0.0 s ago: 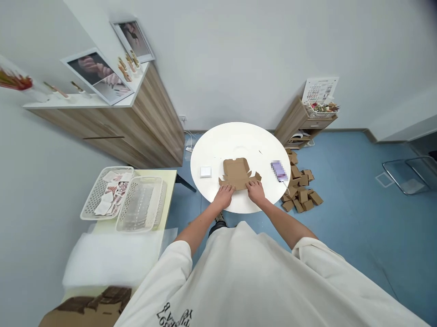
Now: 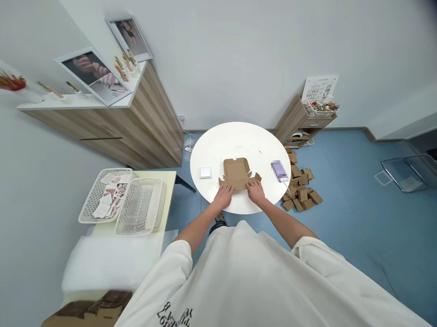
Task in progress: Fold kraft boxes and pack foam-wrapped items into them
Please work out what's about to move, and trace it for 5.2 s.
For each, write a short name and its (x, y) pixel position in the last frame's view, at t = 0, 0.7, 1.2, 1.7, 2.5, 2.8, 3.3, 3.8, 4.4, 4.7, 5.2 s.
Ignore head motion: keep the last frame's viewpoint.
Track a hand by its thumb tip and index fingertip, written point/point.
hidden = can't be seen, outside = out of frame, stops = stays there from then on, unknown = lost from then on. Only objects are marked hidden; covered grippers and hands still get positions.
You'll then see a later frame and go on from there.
kraft cardboard box: (237, 175) (235, 169) stops
left hand: (229, 196)/(235, 187) (226, 190)/(231, 184) (234, 183)/(237, 176) (235, 182)/(239, 173) (234, 182)/(237, 177) (226, 182)/(229, 171) (225, 180)/(226, 174) (231, 184)/(233, 175) (228, 184)/(233, 177) (228, 185)/(233, 178) (228, 183)/(230, 181)
right hand: (250, 189)/(246, 186) (246, 185)/(242, 186) (246, 176)/(244, 177) (248, 161)/(245, 164) (242, 181)/(241, 169) stops

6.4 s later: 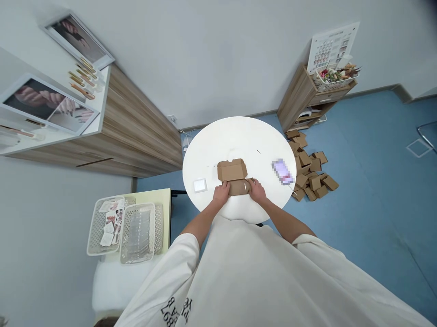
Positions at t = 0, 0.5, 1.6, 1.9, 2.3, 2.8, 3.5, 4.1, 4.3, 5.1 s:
white foam-wrapped item: (200, 185) (200, 185) (200, 185) (200, 185) (199, 185) (209, 185) (234, 187) stops
left hand: (228, 196)/(230, 185) (228, 196)/(230, 186) (227, 197)/(229, 188) (220, 189)/(220, 183) (199, 185)/(192, 184) (207, 185)/(203, 184) (232, 189)/(232, 184) (228, 190)/(231, 186) (217, 180)/(216, 176) (210, 167)/(220, 170)
right hand: (252, 191)/(249, 180) (243, 190)/(244, 180) (244, 194)/(238, 181) (244, 194)/(239, 180) (244, 194)/(238, 181) (244, 194)/(238, 179) (244, 193)/(238, 179) (245, 186)/(243, 178) (247, 177)/(249, 170) (251, 163)/(246, 164)

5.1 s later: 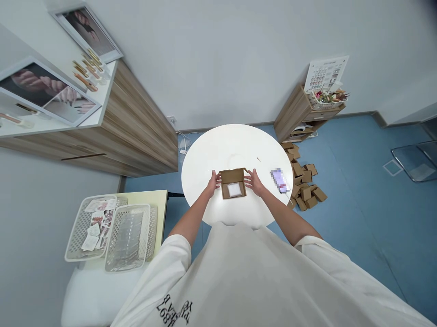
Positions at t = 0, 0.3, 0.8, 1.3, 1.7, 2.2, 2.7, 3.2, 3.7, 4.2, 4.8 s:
kraft cardboard box: (233, 183) (233, 186) (232, 188) (232, 186) (233, 186) (233, 186) (233, 186) (233, 186) (232, 186) (232, 193) (230, 199)
left hand: (213, 171)/(222, 175) (225, 188)/(225, 185) (224, 200)/(221, 187) (225, 195)/(219, 179) (223, 188)/(222, 182) (222, 188)/(224, 182) (222, 188)/(224, 182) (221, 189)/(224, 181) (221, 195)/(219, 181) (223, 199)/(219, 186) (223, 211)/(222, 197)
right hand: (254, 170)/(247, 171) (244, 183)/(241, 182) (243, 198)/(244, 185) (243, 195)/(244, 179) (245, 188)/(244, 180) (244, 187)/(242, 180) (244, 187)/(242, 180) (244, 188)/(242, 179) (240, 194)/(243, 180) (244, 193)/(245, 187) (240, 209)/(241, 200)

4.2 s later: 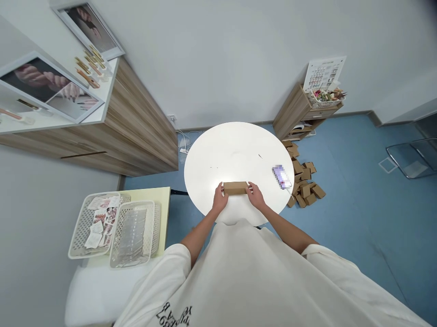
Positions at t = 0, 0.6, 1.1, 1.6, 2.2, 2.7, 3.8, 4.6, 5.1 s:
kraft cardboard box: (236, 188) (234, 194) (251, 194) (297, 196) (340, 171) hidden hidden hidden hidden
left hand: (227, 194)/(223, 182) (227, 206)/(225, 193) (245, 205)/(241, 192) (290, 207)/(287, 193) (327, 189)/(326, 176) (310, 191)/(308, 179) (257, 203)/(254, 190) (200, 222)/(196, 212) (181, 235)/(177, 228)
right hand: (247, 188)/(248, 182) (244, 204)/(245, 196) (263, 205)/(263, 196) (311, 207)/(309, 199) (344, 192)/(343, 184) (326, 195)/(321, 190) (278, 200)/(275, 194) (219, 211)/(215, 206) (201, 218)/(196, 215)

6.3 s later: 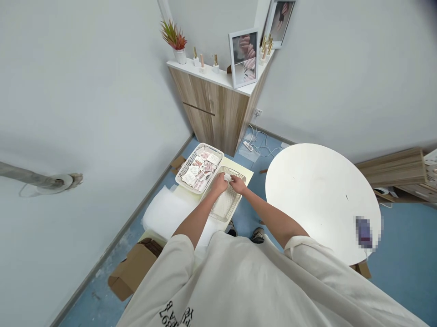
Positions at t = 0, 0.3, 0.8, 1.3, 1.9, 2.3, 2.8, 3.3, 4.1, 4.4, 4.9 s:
small clear plastic case: (228, 177) (228, 177) (245, 175) (299, 195) (315, 219) (315, 219) (312, 219) (314, 220) (313, 219) (310, 218) (310, 216)
left hand: (225, 181)/(226, 174) (226, 180)/(227, 171) (243, 177)/(244, 173) (303, 201)/(305, 192) (320, 227)/(324, 222) (319, 230)/(321, 225) (320, 232)/(318, 221) (322, 225)/(321, 217) (319, 220)/(315, 216) (317, 221)/(314, 216) (311, 227)/(307, 216)

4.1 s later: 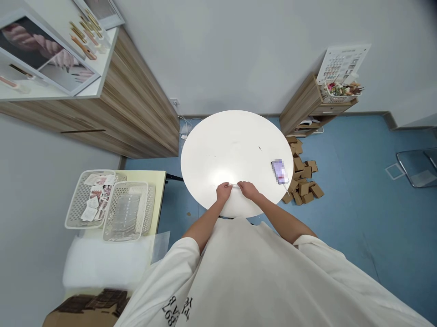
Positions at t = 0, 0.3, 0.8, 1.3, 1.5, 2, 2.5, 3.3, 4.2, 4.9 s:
small clear plastic case: (235, 185) (233, 185) (234, 183) (232, 179) stops
left hand: (231, 186)/(230, 183) (231, 187)/(229, 184) (230, 194)/(226, 186) (232, 194)/(230, 187) (231, 191)/(231, 185) (227, 197)/(225, 191) (212, 198)/(210, 192) (116, 216)/(118, 209) (100, 197)/(95, 196) (84, 198)/(73, 196)
right hand: (240, 186)/(237, 188) (241, 189)/(237, 188) (243, 184)/(242, 176) (238, 192)/(237, 187) (237, 191)/(236, 185) (244, 197)/(242, 190) (229, 192)/(224, 189) (144, 204)/(140, 203) (115, 198)/(112, 198) (114, 196)/(110, 195)

